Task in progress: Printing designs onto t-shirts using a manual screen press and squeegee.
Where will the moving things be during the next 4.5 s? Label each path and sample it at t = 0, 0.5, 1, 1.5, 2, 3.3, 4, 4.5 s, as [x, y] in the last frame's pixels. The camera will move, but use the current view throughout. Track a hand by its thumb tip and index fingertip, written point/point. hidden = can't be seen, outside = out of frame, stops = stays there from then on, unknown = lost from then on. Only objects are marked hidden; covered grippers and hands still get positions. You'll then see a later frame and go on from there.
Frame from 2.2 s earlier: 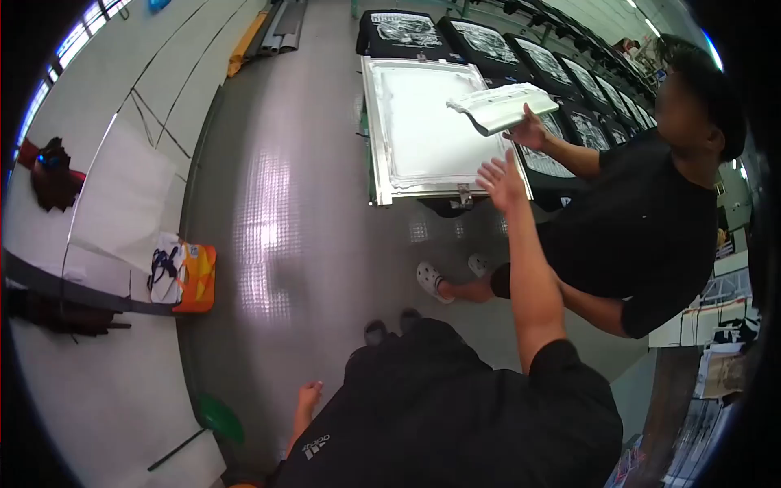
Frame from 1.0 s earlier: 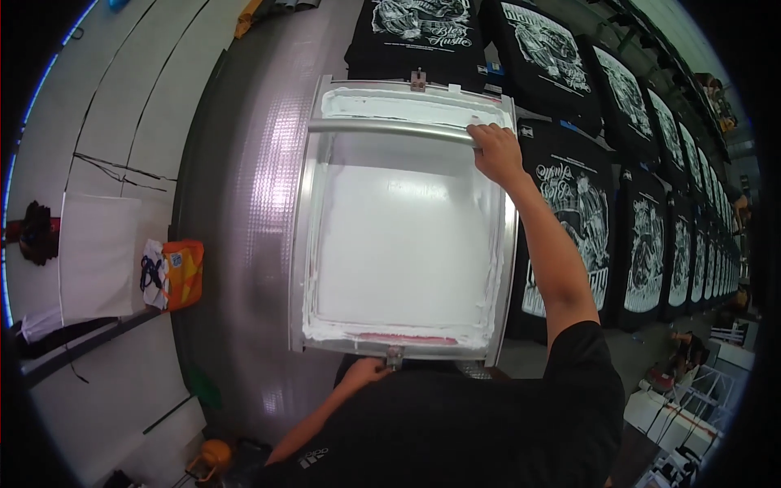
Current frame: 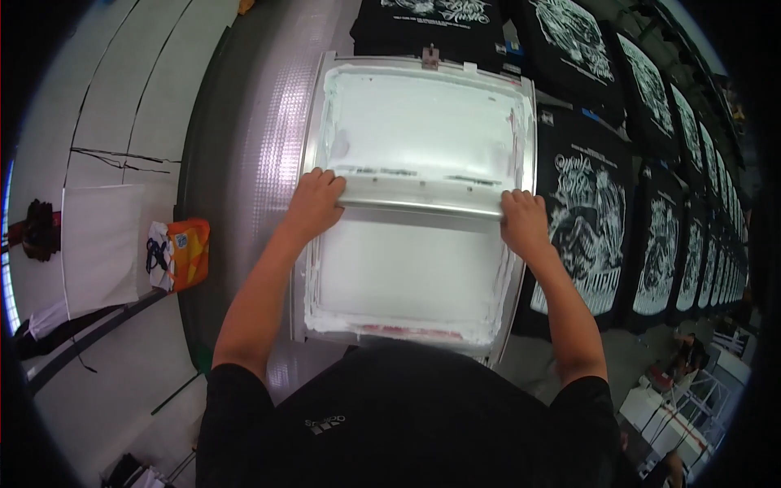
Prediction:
aluminum-handled squeegee: [421, 196] [403, 299] [406, 333] [407, 332] [404, 341] [404, 315] [423, 154] [416, 249]
left hand: [330, 199]/[339, 183] [317, 292]/[316, 283] [326, 332]/[327, 322] [330, 331]/[330, 324] [329, 335]/[330, 330] [316, 315]/[324, 304] [343, 155]/[348, 137] [322, 249]/[320, 233]
right hand: [513, 214]/[508, 202] [503, 313]/[496, 298] [490, 347]/[484, 332] [487, 343]/[482, 331] [481, 353]/[476, 339] [498, 328]/[487, 309] [509, 181]/[502, 162] [520, 265]/[508, 246]

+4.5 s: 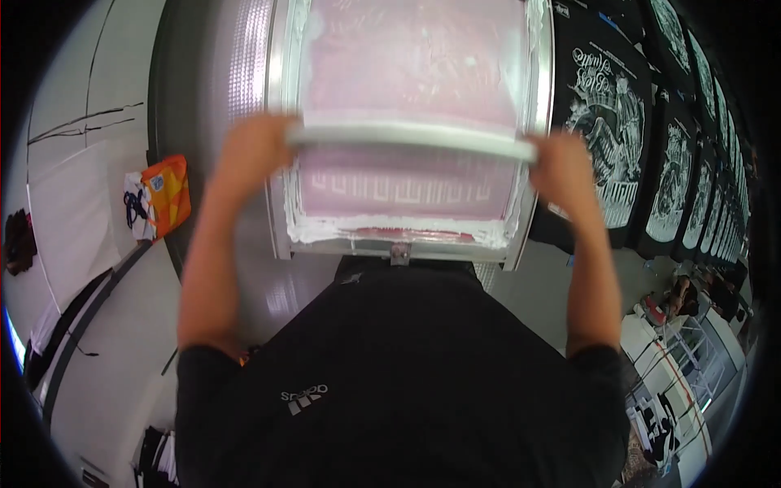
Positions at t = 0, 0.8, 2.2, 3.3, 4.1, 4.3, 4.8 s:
aluminum-handled squeegee: [415, 139] [426, 24] [415, 113] [445, 212] [583, 214] [587, 206] [584, 198]
aluminum-framed printing screen: [411, 104] [411, 104] [414, 96] [443, 108] [586, 147] stops
left hand: [298, 150]/[294, 132] [324, 26]/[326, 10] [407, 263]/[405, 270] [267, 200]/[272, 191] [507, 203]/[494, 187] [506, 191]/[493, 177] [509, 192]/[493, 179]
right hand: [541, 165]/[526, 141] [528, 58]/[516, 41] [476, 127]/[456, 104] [537, 233]/[540, 212] [640, 236]/[641, 223] [638, 230]/[639, 217] [639, 230]/[640, 216]

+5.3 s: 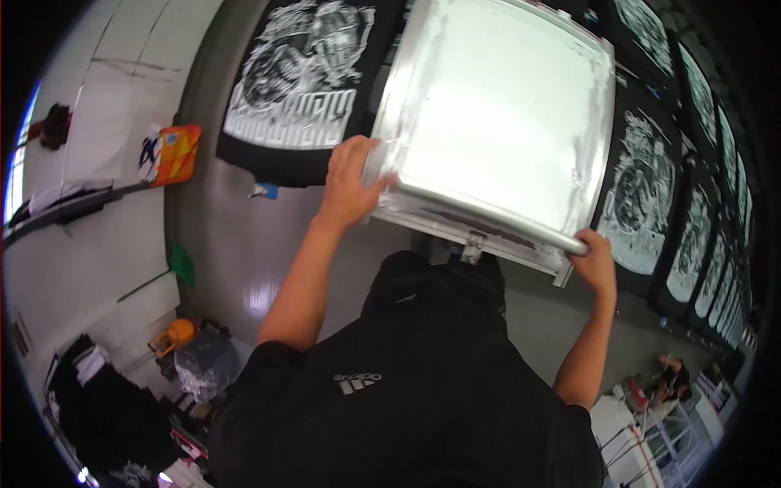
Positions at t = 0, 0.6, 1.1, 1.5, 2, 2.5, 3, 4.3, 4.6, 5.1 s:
aluminum-handled squeegee: [478, 216] [521, 34] [493, 174] [474, 236] [512, 44] [485, 209] [496, 145] [505, 103] [521, 7] [506, 1]
left hand: [392, 177]/[382, 148] [439, 15]/[445, 3] [393, 164]/[403, 139] [383, 229]/[394, 213] [441, 26]/[444, 12] [386, 193]/[398, 173] [405, 134]/[417, 117] [419, 87]/[430, 72] outside [456, 273]/[441, 279]
right hand: [569, 250]/[573, 239] [593, 77]/[588, 65] [578, 214]/[573, 192] [547, 276]/[543, 256] [587, 89]/[579, 70] [571, 240]/[563, 219] [565, 196]/[564, 171] [579, 153]/[574, 131] [588, 48]/[577, 35] [581, 34]/[571, 20]

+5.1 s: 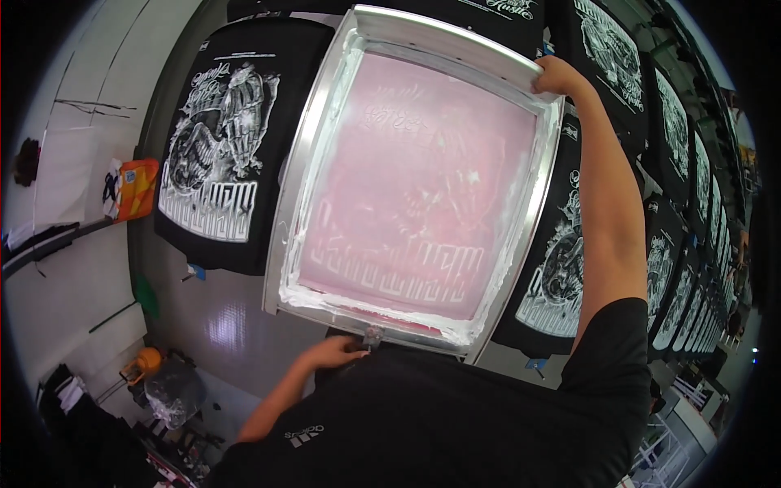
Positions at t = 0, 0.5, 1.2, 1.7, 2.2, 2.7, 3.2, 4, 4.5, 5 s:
aluminum-handled squeegee: [449, 51] [415, 158] [389, 305] [446, 318] [554, 330] [551, 315] [557, 350] [601, 203] [554, 361] [588, 260]
aluminum-framed printing screen: [415, 189] [414, 187] [413, 198] [463, 212] [560, 253] [549, 251] stops
left hand: [368, 353]/[358, 354] [377, 346]/[371, 352] [293, 310]/[287, 306] [313, 280]/[314, 267] [482, 311]/[469, 294] [478, 293]/[465, 278] [527, 349]/[526, 327] [554, 185]/[563, 171] [504, 365]/[517, 355] [535, 249]/[549, 235]
right hand: [535, 88]/[526, 70] [484, 184]/[468, 157] [480, 339]/[485, 321] [534, 343]/[541, 330] [605, 349]/[609, 336] [603, 336]/[606, 325] [600, 352]/[604, 341] [629, 227]/[630, 216] [590, 367]/[590, 357] [618, 288]/[620, 272]

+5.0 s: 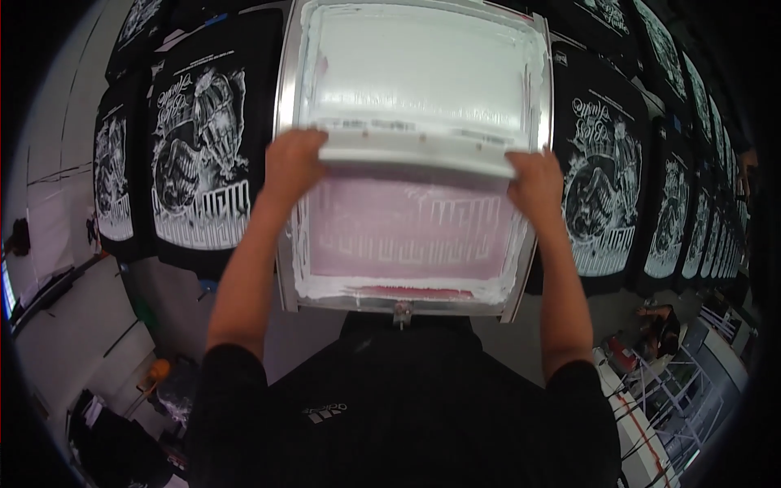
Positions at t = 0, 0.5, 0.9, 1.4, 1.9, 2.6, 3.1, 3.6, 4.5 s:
aluminum-handled squeegee: [417, 149] [416, 120] [407, 298] [422, 40] [409, 295] [428, 45] outside [419, 19] [411, 271]
left hand: [317, 159]/[322, 137] [305, 135]/[296, 120] [314, 314]/[319, 298] [330, 44]/[330, 24] [313, 294]/[317, 278] [339, 51]/[337, 32] [378, 268]/[369, 265] [409, 326]/[397, 334] [288, 293]/[286, 286]
right hand: [520, 182]/[510, 156] [538, 160]/[528, 138] [496, 318]/[487, 301] [524, 67]/[514, 48] [510, 298]/[498, 281] [526, 79]/[517, 63] [527, 19]/[512, 3] [490, 46]/[472, 27] [508, 288]/[513, 272]

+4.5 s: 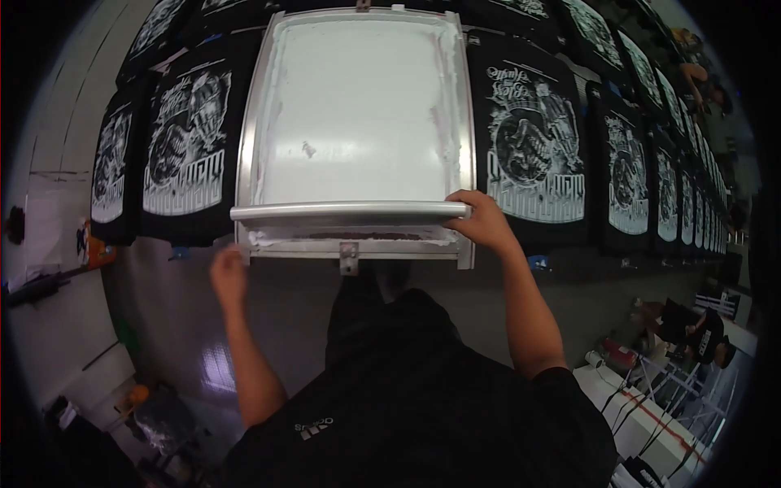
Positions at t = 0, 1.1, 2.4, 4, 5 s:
aluminum-handled squeegee: [351, 215] [536, 217] [553, 219] [540, 167] [548, 248]
aluminum-framed printing screen: [356, 128] [519, 149] stops
left hand: [247, 250]/[247, 249] [445, 206]/[432, 203] [499, 211]/[500, 196] [479, 169]/[487, 154] [488, 258]/[496, 242]
right hand: [447, 223]/[449, 207] [602, 222]/[601, 210] [599, 229]/[593, 221] [588, 188]/[583, 175] [593, 252]/[587, 239]

